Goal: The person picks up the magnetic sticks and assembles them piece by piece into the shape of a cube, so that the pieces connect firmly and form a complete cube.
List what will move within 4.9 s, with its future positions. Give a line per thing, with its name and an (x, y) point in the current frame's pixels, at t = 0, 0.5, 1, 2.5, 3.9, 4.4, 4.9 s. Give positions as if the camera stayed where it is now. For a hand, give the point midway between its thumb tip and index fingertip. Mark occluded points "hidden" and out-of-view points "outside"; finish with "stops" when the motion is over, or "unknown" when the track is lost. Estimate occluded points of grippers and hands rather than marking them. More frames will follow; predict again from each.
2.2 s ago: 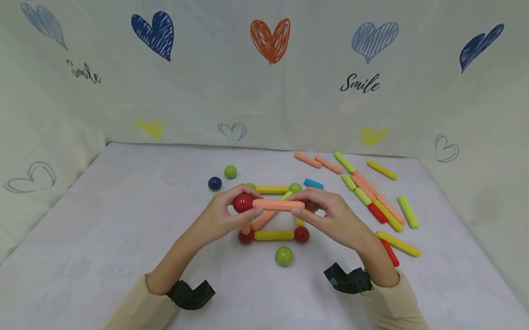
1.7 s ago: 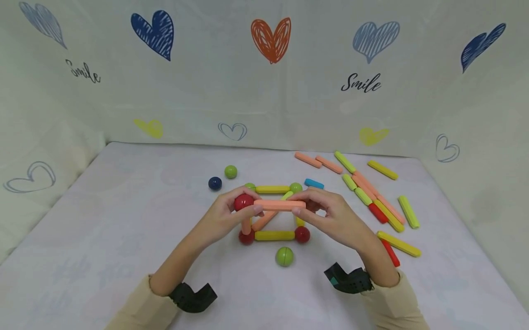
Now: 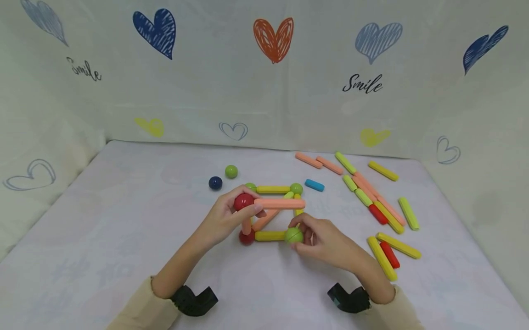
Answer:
green magnetic ball: (294, 237) (321, 206) (317, 206) stops
long yellow magnetic stick: (398, 246) (398, 246) (398, 246) (398, 244) (320, 223) (309, 220) (309, 221)
right hand: (288, 241) (317, 208) (313, 207) (401, 249) (315, 231) (304, 227) (305, 228)

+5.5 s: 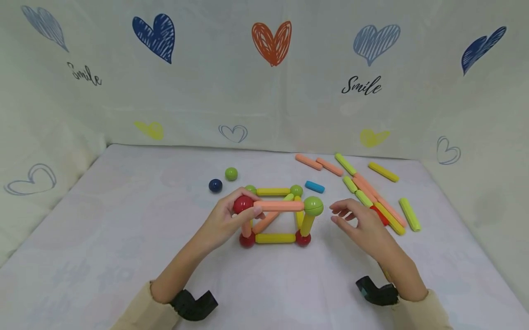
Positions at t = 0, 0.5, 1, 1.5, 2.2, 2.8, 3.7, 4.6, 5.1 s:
short red magnetic stick: (380, 215) (380, 215) (380, 215) (374, 217) (371, 219) (372, 225) (345, 207) (267, 223) (263, 219)
right hand: (332, 217) (378, 206) (384, 216) (383, 220) (364, 221) (368, 228) (342, 214) (264, 230) (261, 223)

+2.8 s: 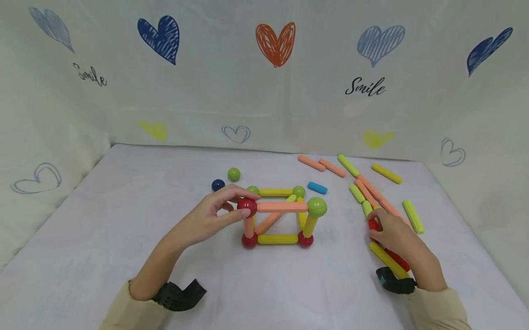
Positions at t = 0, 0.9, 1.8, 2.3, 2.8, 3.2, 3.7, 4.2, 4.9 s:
short red magnetic stick: (374, 226) (347, 209) (270, 224) (265, 220) stops
long yellow magnetic stick: (388, 260) (388, 260) (388, 260) (388, 260) (388, 260) (388, 260) (386, 261) (356, 255) (293, 241)
right hand: (370, 229) (345, 215) (267, 230) (264, 223) (301, 249) (376, 254) (390, 268) (356, 265) (293, 249)

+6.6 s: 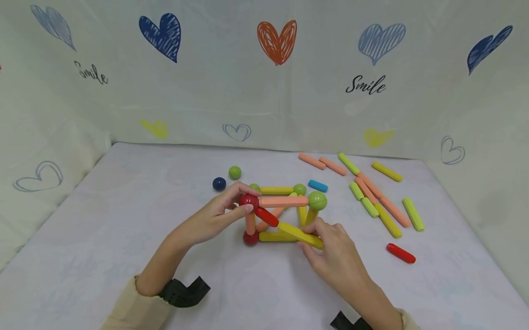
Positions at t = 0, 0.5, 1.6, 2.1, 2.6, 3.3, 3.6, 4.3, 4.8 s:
green magnetic ball: (317, 201) (317, 201) (317, 201) (319, 209) (309, 217) (297, 223) (296, 224) (266, 213) (255, 203)
long yellow magnetic stick: (311, 217) (311, 217) (311, 221) (313, 226) (302, 235) (290, 242) (290, 243) (261, 232) (252, 222)
short red magnetic stick: (267, 216) (267, 216) (267, 216) (266, 219) (259, 207) (255, 202) (255, 202) (251, 183) hidden
long yellow magnetic stick: (300, 235) (287, 232) (289, 227) (289, 231) (281, 230) (271, 231) (271, 230) (254, 208) hidden
left hand: (254, 205) (254, 205) (254, 203) (250, 243) (247, 225) (260, 239) (273, 243) (254, 225) (246, 213)
right hand: (300, 244) (289, 241) (310, 232) (305, 238) (294, 248) (310, 230) (313, 226) (307, 242) (298, 241)

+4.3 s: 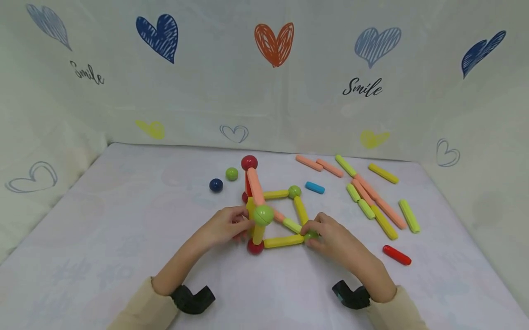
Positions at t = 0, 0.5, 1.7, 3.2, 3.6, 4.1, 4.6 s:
green magnetic ball: (263, 214) (252, 204) (249, 203) (244, 203) stops
long yellow magnetic stick: (258, 234) (249, 223) stops
long yellow magnetic stick: (384, 223) (384, 223) hidden (378, 216) (380, 216) (383, 210) (350, 202)
left hand: (251, 226) (243, 214) (251, 205) (244, 204) (244, 204) unknown
right hand: (304, 243) (295, 243) (355, 211) (375, 216) (376, 216) (379, 208) (346, 203)

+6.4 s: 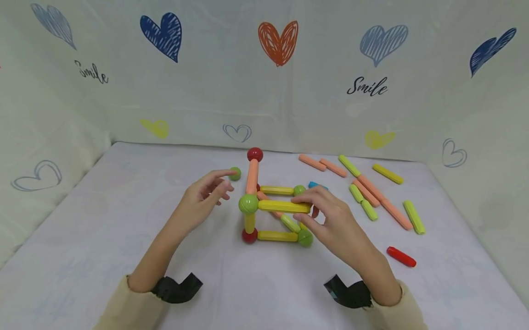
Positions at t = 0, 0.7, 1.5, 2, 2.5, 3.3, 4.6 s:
dark blue magnetic ball: (217, 182) (217, 182) (217, 186) (215, 201) (218, 218) (279, 253) (281, 256)
left hand: (230, 181) (208, 184) (213, 184) (213, 200) (217, 219) (279, 256) (268, 223)

